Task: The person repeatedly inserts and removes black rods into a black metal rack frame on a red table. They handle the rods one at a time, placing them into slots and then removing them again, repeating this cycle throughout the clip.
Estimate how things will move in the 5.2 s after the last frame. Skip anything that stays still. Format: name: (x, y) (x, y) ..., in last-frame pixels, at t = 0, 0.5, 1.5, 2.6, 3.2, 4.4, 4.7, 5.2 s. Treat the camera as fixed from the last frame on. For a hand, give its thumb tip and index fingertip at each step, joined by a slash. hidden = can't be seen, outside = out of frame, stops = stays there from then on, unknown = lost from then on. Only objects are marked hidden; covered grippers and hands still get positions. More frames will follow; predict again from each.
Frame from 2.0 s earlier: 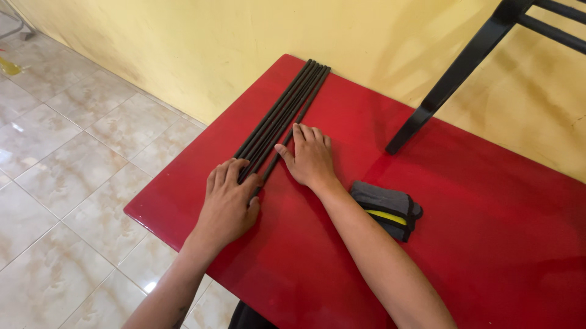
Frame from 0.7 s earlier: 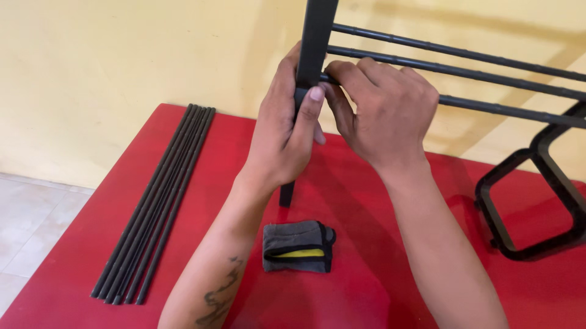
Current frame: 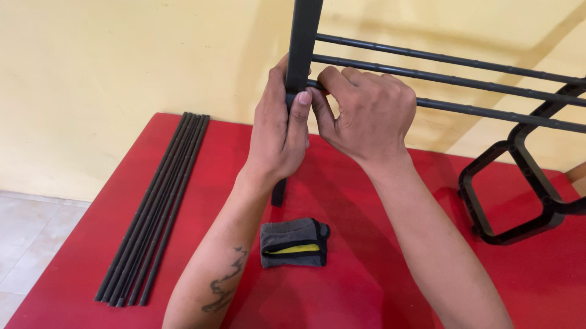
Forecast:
black rod: (456, 108) (467, 104) (460, 107) (452, 101) (455, 100) (454, 90) (419, 89) (422, 90)
black rack side frame: (295, 90) (298, 89) (295, 82) (295, 76) (293, 72) (313, 53) stops
black rack side frame: (531, 164) (531, 164) (531, 164) (531, 164) (531, 164) outside outside outside
left hand: (305, 90)/(295, 55) (307, 88)/(296, 51) (305, 81)/(297, 48) (302, 72)/(300, 51) (296, 68)/(297, 49) (581, 163)/outside outside outside
right hand: (311, 84)/(328, 85) (310, 89)/(331, 91) (310, 85)/(337, 96) (302, 81)/(340, 87) (300, 88)/(344, 90) outside outside outside

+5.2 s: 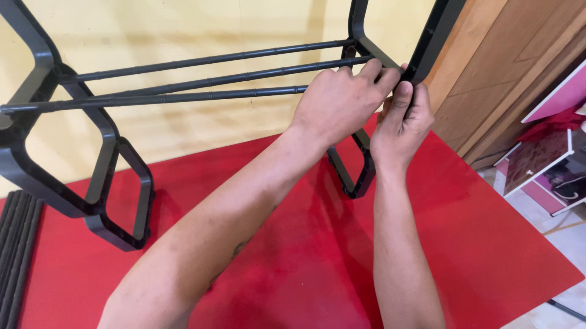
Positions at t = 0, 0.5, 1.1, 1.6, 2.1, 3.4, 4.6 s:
black rod: (206, 96) (208, 88) (217, 85) (208, 89) (181, 99) outside outside
black rack side frame: (385, 64) (389, 64) (392, 57) (391, 60) (394, 61) (355, 137) (355, 137)
left hand: (375, 88)/(384, 68) (386, 73)/(378, 77) (381, 83)/(381, 67) (398, 75)/(387, 82) (360, 124)/(366, 105) outside outside
right hand: (408, 82)/(396, 70) (405, 80)/(401, 73) (411, 75)/(409, 70) (412, 74)/(408, 72) (422, 75)/(405, 92) outside (27, 328)/(41, 287)

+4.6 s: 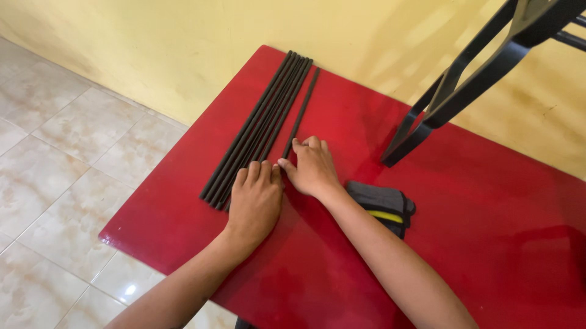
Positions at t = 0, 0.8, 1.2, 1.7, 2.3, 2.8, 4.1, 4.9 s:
black rack side frame: (490, 69) (490, 69) (489, 25) (494, 10) stops
left hand: (275, 179)/(272, 165) (383, 141)/(379, 79) (525, 25)/outside outside outside outside outside outside
right hand: (281, 161)/(297, 139) (579, 108)/outside (503, 47)/(516, 15) outside outside outside outside outside

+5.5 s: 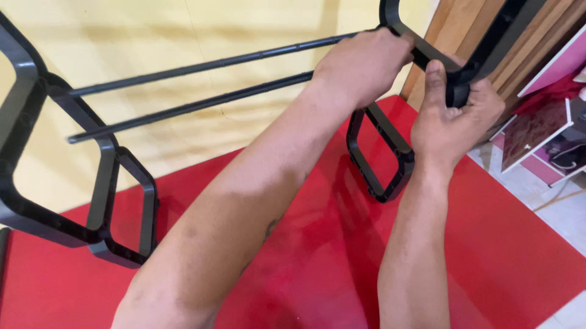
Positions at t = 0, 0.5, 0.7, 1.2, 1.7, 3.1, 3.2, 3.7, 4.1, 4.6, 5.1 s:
black rod: (238, 94) (238, 110) (230, 100) (232, 177) outside outside outside outside outside stops
black rack side frame: (26, 123) (26, 123) (26, 123) (26, 123) (26, 123) (26, 123) (26, 123) (26, 123) (26, 123) (46, 144) (4, 169)
black rack side frame: (423, 53) (422, 53) (426, 47) (414, 63) stops
left hand: (396, 57)/(398, 49) (412, 50)/(403, 55) (407, 51)/(383, 55) (363, 214)/(353, 196) outside outside outside outside outside (45, 192)/outside (20, 173)/outside
right hand: (435, 64)/(440, 61) (434, 64)/(441, 61) (447, 59)/(451, 58) (445, 96)/(475, 74) (119, 278)/(122, 248) outside outside outside outside (81, 107)/(55, 81) (58, 131)/(24, 91)

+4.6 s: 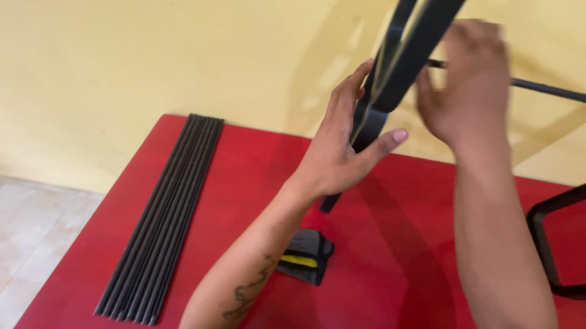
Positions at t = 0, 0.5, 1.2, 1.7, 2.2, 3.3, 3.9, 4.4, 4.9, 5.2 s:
black rod: (522, 83) (522, 83) (494, 66) (451, 81) (461, 71) (467, 211) (357, 233) (323, 229) (223, 202) (126, 186)
black rack side frame: (383, 91) (340, 97) (324, 134) stops
black rack side frame: (559, 242) (559, 242) outside outside outside outside outside outside hidden hidden
left hand: (402, 133)/(365, 59) (371, 107)/(342, 59) outside outside outside outside outside outside outside (97, 253)/(90, 240)
right hand: (422, 73)/(427, 45) (389, 84)/(401, 44) outside outside outside outside (360, 237)/(346, 218) outside/(281, 309) outside/(183, 289) (187, 253)/(199, 215)

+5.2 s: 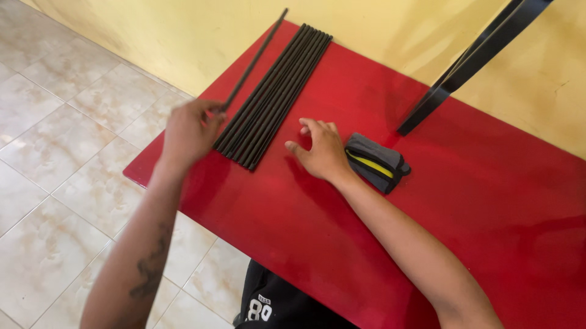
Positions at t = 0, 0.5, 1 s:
black rod: (243, 80) (247, 85) (255, 85)
left hand: (226, 116)/(223, 105) (236, 102)/(240, 87) (248, 107)/(245, 91)
right hand: (287, 144)/(302, 119) (274, 113)/(302, 90) (272, 118)/(298, 91)

